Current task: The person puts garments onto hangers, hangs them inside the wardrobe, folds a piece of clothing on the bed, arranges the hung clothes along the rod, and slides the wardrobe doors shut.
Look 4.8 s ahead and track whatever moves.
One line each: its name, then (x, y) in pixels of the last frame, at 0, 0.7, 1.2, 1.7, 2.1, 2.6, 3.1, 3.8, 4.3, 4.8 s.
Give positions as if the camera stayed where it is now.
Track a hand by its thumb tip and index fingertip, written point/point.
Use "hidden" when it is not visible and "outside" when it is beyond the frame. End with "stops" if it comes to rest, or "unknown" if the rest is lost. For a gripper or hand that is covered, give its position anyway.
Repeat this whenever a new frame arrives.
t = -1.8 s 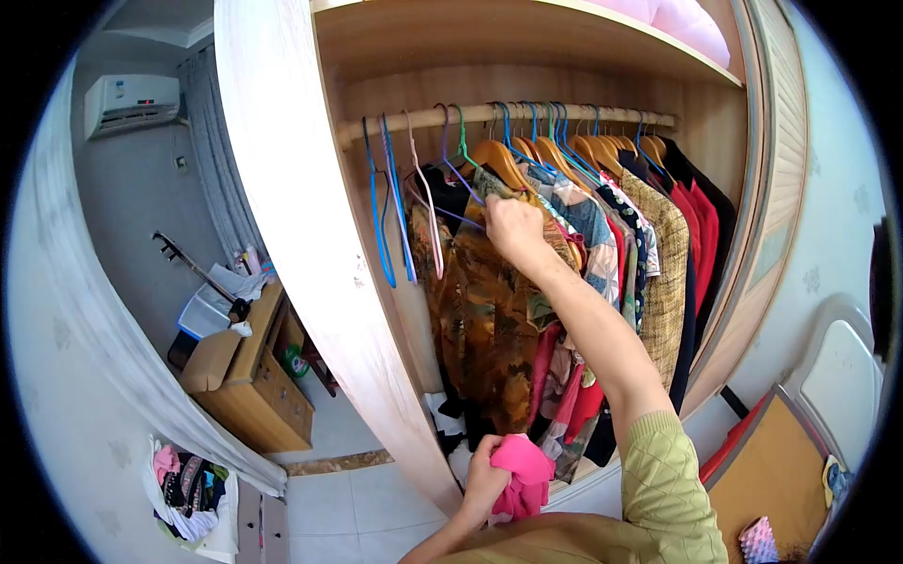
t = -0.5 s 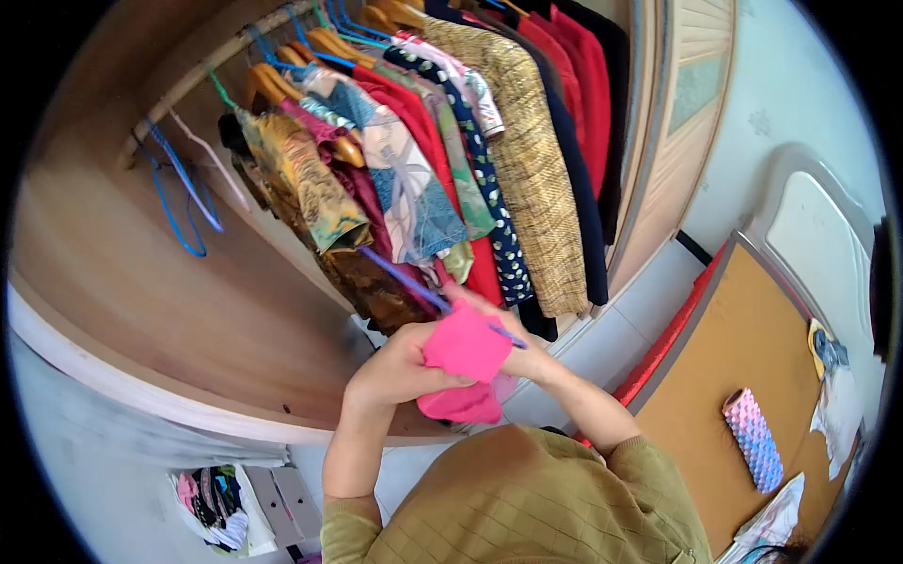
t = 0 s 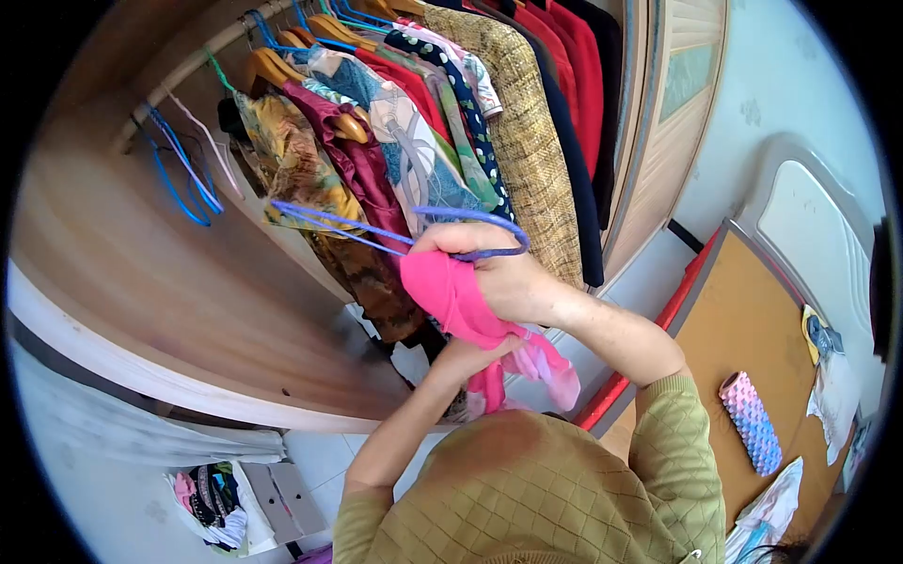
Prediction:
pink floral scarf: (473, 321) (383, 197) (494, 371) (501, 324) (433, 315) (394, 306) (406, 285) (419, 290) (458, 311) (433, 326)
purple wire hanger: (402, 237) (543, 340) (503, 315) (558, 265) (428, 213) (396, 199) (423, 223) (473, 260) (455, 230) (442, 228)
left hand: (516, 337)/(503, 298) (367, 232)/(397, 216) (533, 356)/(549, 338) (502, 197)/(498, 179) (403, 208)/(394, 202) (376, 224)/(372, 201) (369, 260)/(366, 253) (367, 228)/(373, 227) (415, 333)/(412, 308) (380, 342)/(390, 327)
right hand: (431, 266)/(421, 261) (543, 296)/(527, 294) (521, 324)/(509, 316) (539, 201)/(529, 184) (415, 175)/(407, 167) (357, 152)/(353, 148) (380, 182)/(368, 183) (436, 253)/(431, 259) (453, 232)/(444, 237) (444, 238)/(436, 236)

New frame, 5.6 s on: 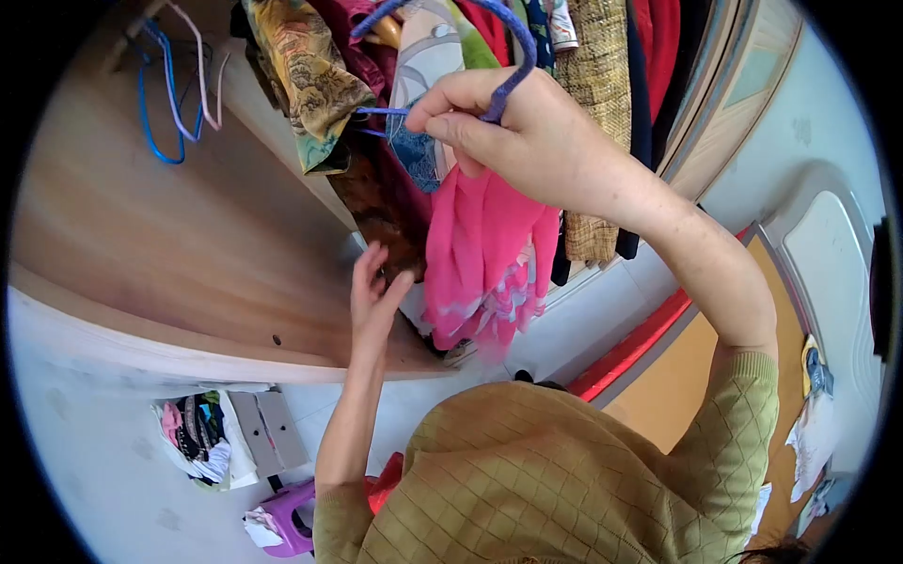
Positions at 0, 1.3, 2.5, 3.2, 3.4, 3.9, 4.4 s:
pink floral scarf: (487, 254) (367, 322) (316, 206) hidden hidden hidden hidden
purple wire hanger: (451, 113) (275, 126) (201, 55) (136, 102) stops
yellow landscape-print garment on green hanger: (308, 85) (308, 85) (334, 65) (242, 131) (251, 122) (240, 141) (244, 145)
brown patterned garment: (381, 204) (381, 204) (381, 204) (329, 226) (321, 246) (323, 263) (323, 263)
magenta blouse on wooden hanger: (381, 99) (381, 99) (381, 99) (339, 95) (345, 119) (340, 126) (351, 143)
blue leaf-print dress on wooden hanger: outside outside outside outside outside (318, 36) (325, 20)
left hand: (411, 277)/(381, 246) (300, 167)/(274, 130) (219, 44)/(194, 48) (179, 59)/(180, 40) (193, 47)/(193, 28) (203, 63)/(191, 41) (192, 63)/(196, 42)
right hand: (439, 122)/(427, 127) (221, 57)/(243, 78) (297, 12)/outside outside (285, 30)/(284, 13) outside (256, 53)/(266, 36)

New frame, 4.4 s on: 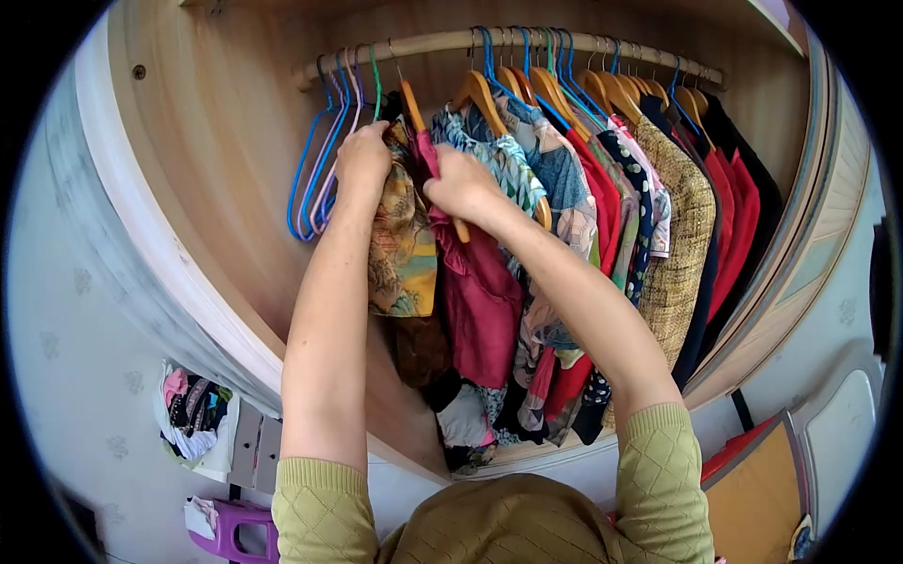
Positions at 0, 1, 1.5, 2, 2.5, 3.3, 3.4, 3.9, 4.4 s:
yellow landscape-print garment on green hanger: (401, 247) (388, 289) (395, 280) (404, 272) (416, 268) (467, 256) stops
magenta blouse on wooden hanger: (477, 282) (437, 265) (448, 299) (460, 302) (469, 328) (453, 331) (450, 330) (453, 337) (442, 332)
blue leaf-print dress on wooden hanger: (497, 176) (497, 176) (487, 252) (479, 252) (457, 182) (454, 260) (451, 259) (461, 274) (462, 285)
blue and peach blouse on blue hanger: (562, 211) (562, 211) (562, 211) (562, 211) (524, 287) (554, 252) (554, 243) (532, 239) (614, 244)
left hand: (377, 142)/(384, 123) (405, 139)/(407, 124) (423, 139)/(424, 121) (436, 147)/(419, 116) (443, 139)/(424, 108) (433, 154)/(419, 119) (427, 155)/(413, 118) (435, 155)/(418, 118) (449, 149)/(421, 105)
right hand: (438, 178)/(446, 162) (457, 324)/(454, 322) (506, 186)/(510, 156) (492, 153)/(496, 140) (468, 148)/(475, 142) (544, 141)/(547, 144) (548, 139)/(550, 144) (485, 126)/(488, 124) (684, 107)/(663, 88)

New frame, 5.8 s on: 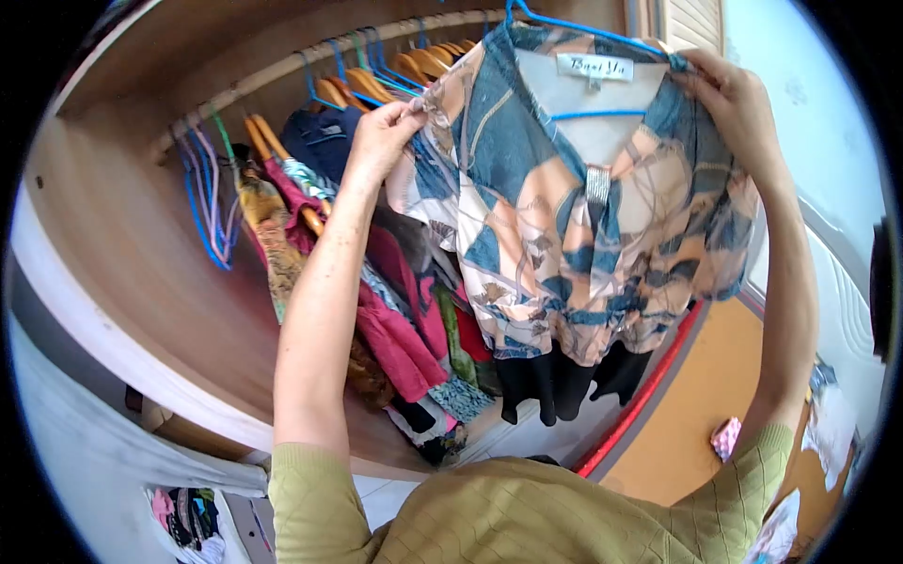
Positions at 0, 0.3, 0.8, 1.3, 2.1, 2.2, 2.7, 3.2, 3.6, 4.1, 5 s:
blue and peach blouse on blue hanger: (571, 219) (658, 207) (641, 205) (522, 223) (519, 196) (509, 192) (468, 216) (512, 207) stops
left hand: (423, 116)/(423, 120) (442, 99)/(430, 91) (433, 140)/(406, 154) (457, 225)/(451, 222) (511, 320)/(465, 306) (496, 311)/(472, 302) (443, 322)/(437, 321) (486, 441)/(482, 439) (485, 470)/(484, 465) (543, 433)/(541, 425) (636, 244)/(624, 231)
right hand: (687, 74)/(678, 56) (740, 100)/(730, 73) (660, 53)/(643, 44) (466, 89)/(461, 73) (555, 368)/(553, 361) (561, 375)/(558, 370) (615, 411)/(615, 409) (622, 433)/(623, 434) (599, 493)/(600, 495) (624, 421)/(625, 420) (666, 206)/(677, 207)

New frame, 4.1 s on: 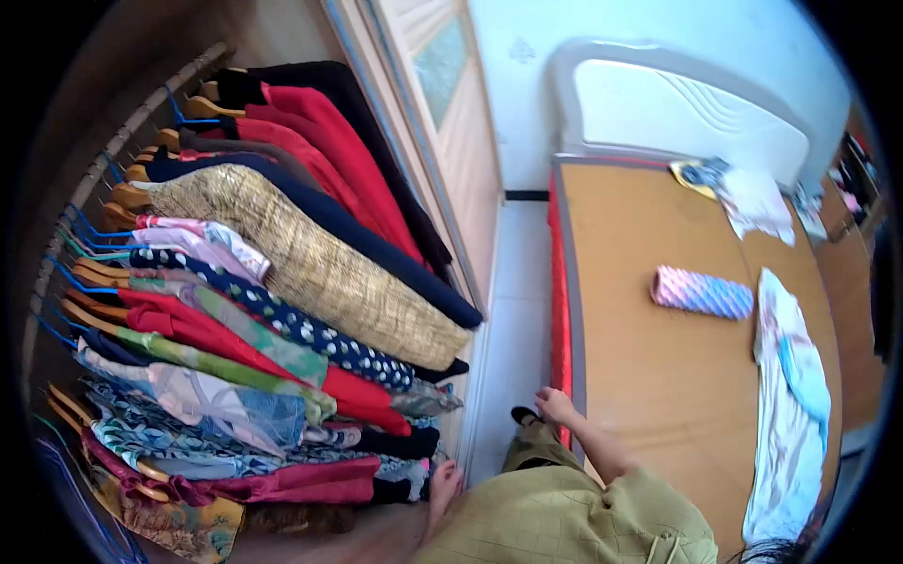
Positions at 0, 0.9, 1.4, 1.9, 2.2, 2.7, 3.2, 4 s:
slatted sliding wardrobe door: (395, 127) (395, 127) (366, 71) (361, 48) (328, 21) (256, 54) (173, 162) (247, 329)
left hand: (460, 468)/(455, 459) (408, 243)/(391, 236) (407, 139)/(385, 130) (421, 163)/(405, 164) (419, 171)/(401, 171) (385, 265)/(355, 281) (341, 415)/(311, 451) (317, 553)/outside
right hand: (534, 399)/(537, 394) (425, 167)/(442, 155) (429, 172)/(442, 156) (432, 176)/(438, 158) (437, 176)/(441, 151) (438, 172)/(447, 142) (436, 169)/(445, 142) (438, 166)/(449, 155)

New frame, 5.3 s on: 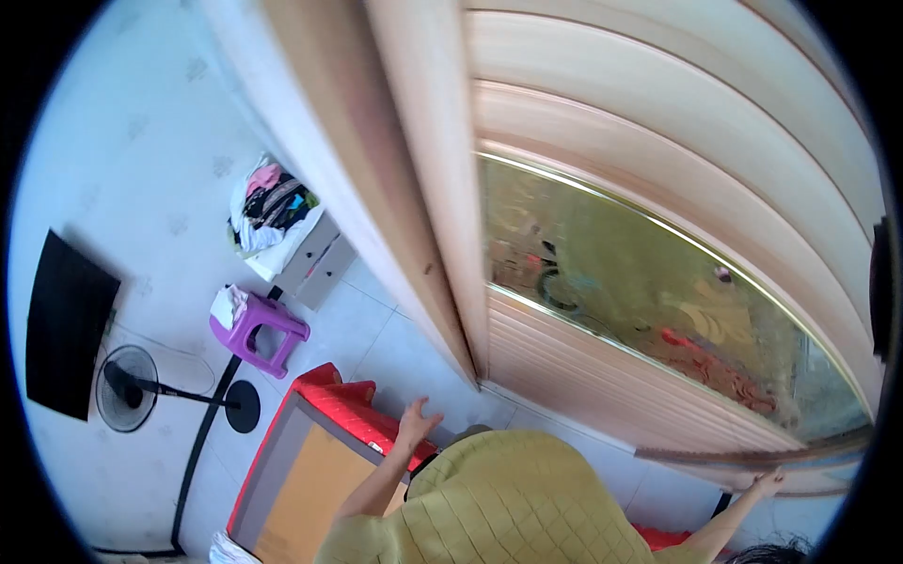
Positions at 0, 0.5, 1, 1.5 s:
left hand: (438, 414)/(422, 396) (412, 451)/(422, 458) (380, 440)/(386, 444) (305, 387)/(310, 394)
right hand: (778, 464)/(778, 472) (568, 439)/(568, 438) (519, 400)/(519, 390) (421, 364)/(413, 352)

